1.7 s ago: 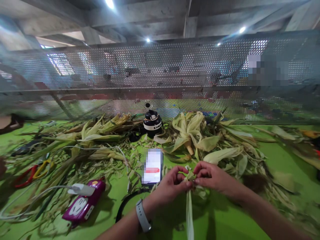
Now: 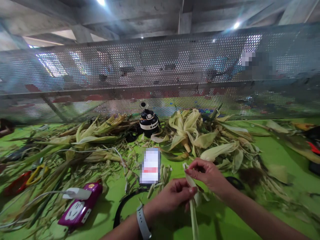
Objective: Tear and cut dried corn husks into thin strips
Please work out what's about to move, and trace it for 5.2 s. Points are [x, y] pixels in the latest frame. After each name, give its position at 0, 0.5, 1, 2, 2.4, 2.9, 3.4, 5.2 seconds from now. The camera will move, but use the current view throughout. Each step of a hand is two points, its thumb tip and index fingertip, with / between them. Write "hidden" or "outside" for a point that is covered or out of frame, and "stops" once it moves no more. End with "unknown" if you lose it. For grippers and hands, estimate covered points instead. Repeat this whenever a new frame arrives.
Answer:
pale green knotted corn husk strip: [193, 187] [192, 185] [184, 178] [183, 175] [183, 176] [183, 175] [184, 171] [191, 186]
left hand: [197, 190]/[201, 196] [195, 187]/[199, 186] [186, 172]/[188, 172] [181, 166]/[186, 170] [185, 169]/[189, 164] [183, 167]/[185, 162] [184, 171]/[192, 173] unknown
right hand: [185, 170]/[190, 174] [191, 159]/[190, 165] [189, 177]/[194, 180] [190, 176]/[193, 181] [182, 181]/[186, 183] [182, 175]/[188, 181] [189, 171]/[193, 176] [183, 175]/[183, 178]

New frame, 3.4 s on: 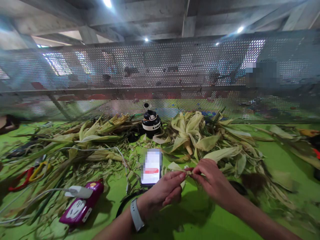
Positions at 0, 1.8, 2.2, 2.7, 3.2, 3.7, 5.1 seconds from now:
pale green knotted corn husk strip: [186, 174] [193, 189] [194, 192] [185, 178] [187, 176] [184, 174] [185, 174]
right hand: [191, 174]/[195, 179] [185, 177]/[185, 181] [188, 170]/[188, 176] [188, 179]/[191, 184] [193, 169]/[193, 170] [190, 175]/[193, 183] [195, 169]/[196, 175]

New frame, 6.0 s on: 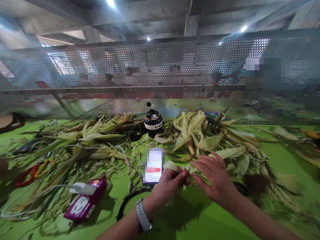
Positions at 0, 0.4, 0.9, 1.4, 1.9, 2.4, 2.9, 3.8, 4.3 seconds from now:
pale green knotted corn husk strip: [186, 172] [182, 165] [181, 167] [180, 167] [187, 173] [189, 175] [190, 173] [183, 166] [194, 182]
left hand: [189, 171]/[189, 177] [184, 165]/[185, 164] [186, 168]/[182, 160] [185, 166]/[184, 165] [191, 174]/[192, 171] [189, 179]/[189, 173] [194, 180]/[191, 173] [184, 167]/[182, 164] [194, 190]/[195, 191]
right hand: [195, 172]/[192, 165] [198, 172]/[195, 168] [184, 186]/[188, 186] [191, 180]/[190, 184] [199, 168]/[197, 172] [198, 167]/[199, 174] [197, 167]/[197, 175] [196, 180]/[193, 183] [196, 179]/[197, 182]

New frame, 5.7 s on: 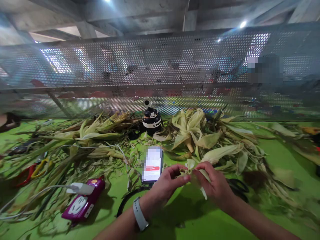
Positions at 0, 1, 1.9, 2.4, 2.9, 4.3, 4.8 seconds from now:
pale green knotted corn husk strip: [190, 170] [182, 163] [189, 176] [186, 171] [181, 164] [188, 176] [189, 179]
left hand: [190, 178]/[188, 171] [181, 163]/[179, 161] [196, 185]/[193, 178] [189, 173]/[185, 169] [180, 164]/[174, 162] [193, 180]/[184, 174] [191, 182]/[186, 178]
right hand: [195, 170]/[194, 171] [193, 174]/[190, 170] [194, 168]/[195, 171] [194, 165]/[196, 158] [200, 170]/[193, 159] [192, 177]/[197, 186] [192, 180]/[194, 184]

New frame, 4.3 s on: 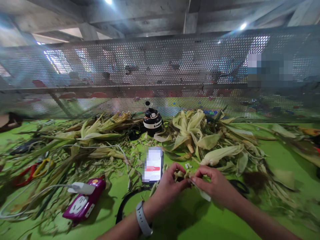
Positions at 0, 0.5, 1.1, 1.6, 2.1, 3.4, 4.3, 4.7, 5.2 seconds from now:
pale green knotted corn husk strip: [189, 177] [189, 179] [189, 179] [192, 183] [196, 186] [196, 189] [193, 181] [190, 170] [186, 169]
left hand: [193, 180]/[185, 175] [192, 183]/[186, 179] [189, 180]/[183, 175] [188, 190]/[190, 184] [197, 196]/[193, 198] unknown
right hand: [192, 177]/[197, 186] [193, 181]/[194, 185] [192, 178]/[194, 175] [193, 180]/[194, 183] [192, 175]/[195, 180] [190, 170]/[195, 176] [194, 163]/[192, 158] [200, 164]/[199, 160] [192, 172]/[198, 182]

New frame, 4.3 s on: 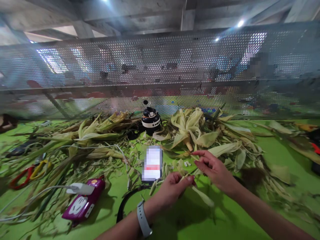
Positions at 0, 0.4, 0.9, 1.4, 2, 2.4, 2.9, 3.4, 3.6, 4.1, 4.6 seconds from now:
pale green knotted corn husk strip: [192, 179] [189, 168] [185, 167] [186, 169] [189, 168] [191, 172] [191, 172] [193, 175] [194, 181] [187, 171] [185, 172]
left hand: [194, 177]/[192, 189] [191, 173]/[189, 181] [185, 166]/[182, 182] [186, 169]/[185, 179] [188, 171]/[187, 189] [190, 172]/[187, 182] [192, 179]/[188, 174] [194, 179]/[195, 181] [198, 185]/[198, 191] [189, 171]/[187, 173] [186, 168]/[184, 178]
right hand: [193, 161]/[191, 156] [199, 162]/[197, 158] [191, 170]/[197, 180] [186, 175]/[188, 183] [191, 169]/[192, 175] [196, 165]/[200, 173] [191, 168]/[195, 175] [195, 171]/[194, 176] [194, 170]/[196, 177] [192, 166]/[192, 174] [193, 166]/[196, 173]

